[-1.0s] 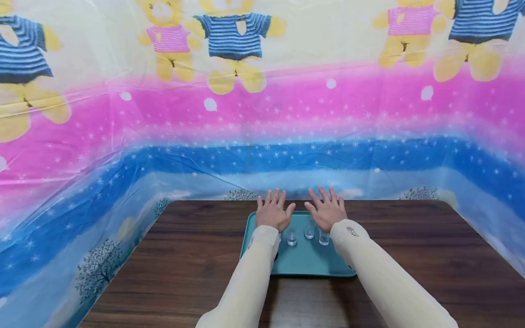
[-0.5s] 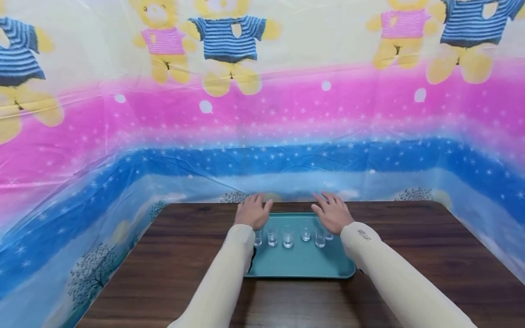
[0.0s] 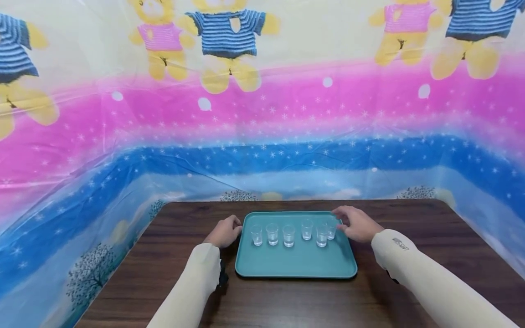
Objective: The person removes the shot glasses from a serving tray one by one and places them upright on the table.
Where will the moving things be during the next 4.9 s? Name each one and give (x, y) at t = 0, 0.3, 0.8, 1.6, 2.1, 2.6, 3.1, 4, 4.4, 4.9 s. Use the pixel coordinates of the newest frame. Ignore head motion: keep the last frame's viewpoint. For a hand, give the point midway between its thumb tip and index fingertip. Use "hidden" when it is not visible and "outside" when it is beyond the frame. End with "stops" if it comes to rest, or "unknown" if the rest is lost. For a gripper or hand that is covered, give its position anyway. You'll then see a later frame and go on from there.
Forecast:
clear shot glass: (331, 231) (330, 231) (337, 220) (349, 213) stops
clear shot glass: (322, 237) (322, 237) (322, 237) (322, 237) (322, 237) (322, 237) (323, 237) (336, 225) (351, 220) (354, 223)
right hand: (325, 216) (321, 220) (328, 212) (340, 205) (339, 203) (326, 209) (315, 225) (327, 216) (341, 213) (344, 214)

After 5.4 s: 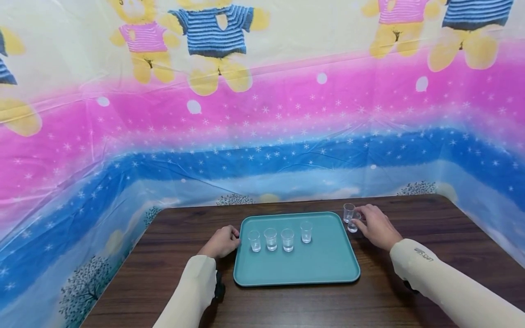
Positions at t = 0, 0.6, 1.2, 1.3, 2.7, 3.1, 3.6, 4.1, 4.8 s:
clear shot glass: (306, 233) (306, 233) (306, 233) (306, 233) (338, 225) (353, 229) (360, 232) stops
right hand: (343, 213) (332, 211) (305, 219) (302, 221) (328, 217) (343, 219) (349, 222) (349, 223) (341, 220)

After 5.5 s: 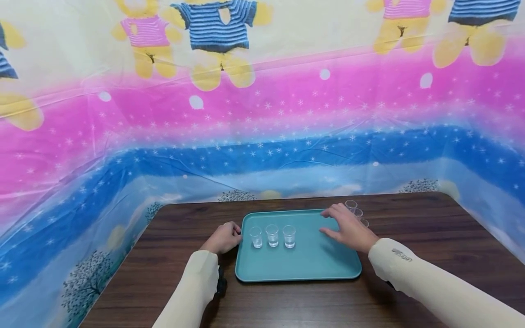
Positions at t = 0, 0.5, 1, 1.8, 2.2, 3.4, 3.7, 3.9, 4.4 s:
clear shot glass: (290, 237) (290, 237) (289, 237) (316, 226) (334, 227) (366, 237) (368, 239) (368, 239) (366, 235)
right hand: (313, 220) (290, 225) (282, 228) (309, 217) (325, 219) (356, 228) (358, 229) (357, 229) (346, 224)

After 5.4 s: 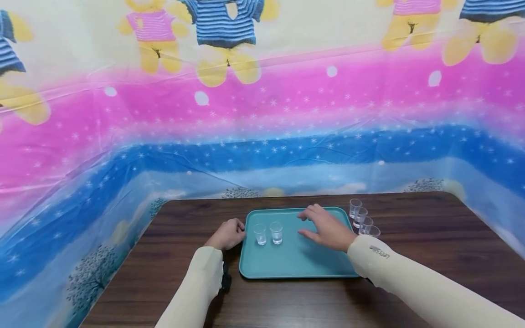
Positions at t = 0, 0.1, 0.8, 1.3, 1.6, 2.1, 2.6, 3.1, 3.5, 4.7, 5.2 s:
clear shot glass: (276, 233) (276, 233) (277, 234) (298, 230) (313, 230) (338, 231) (352, 234) (373, 245) (379, 248) stops
right hand: (292, 223) (286, 224) (271, 225) (291, 222) (305, 221) (329, 221) (343, 226) (362, 234) (367, 238) (357, 229) (331, 226)

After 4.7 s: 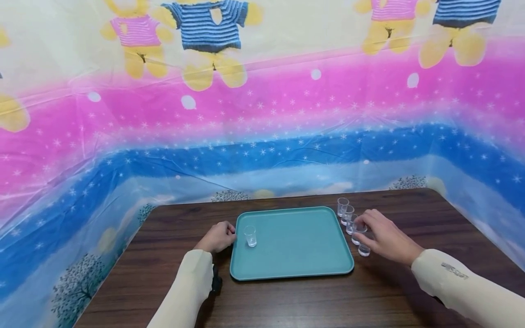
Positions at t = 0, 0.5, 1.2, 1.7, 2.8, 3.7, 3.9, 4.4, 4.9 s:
clear shot glass: (251, 237) (251, 237) (251, 237) (251, 237) (256, 236) (292, 235) (301, 233) (328, 233) (352, 242)
right hand: (344, 227) (319, 225) (282, 223) (255, 228) (248, 227) (281, 226) (291, 224) (316, 224) (338, 232)

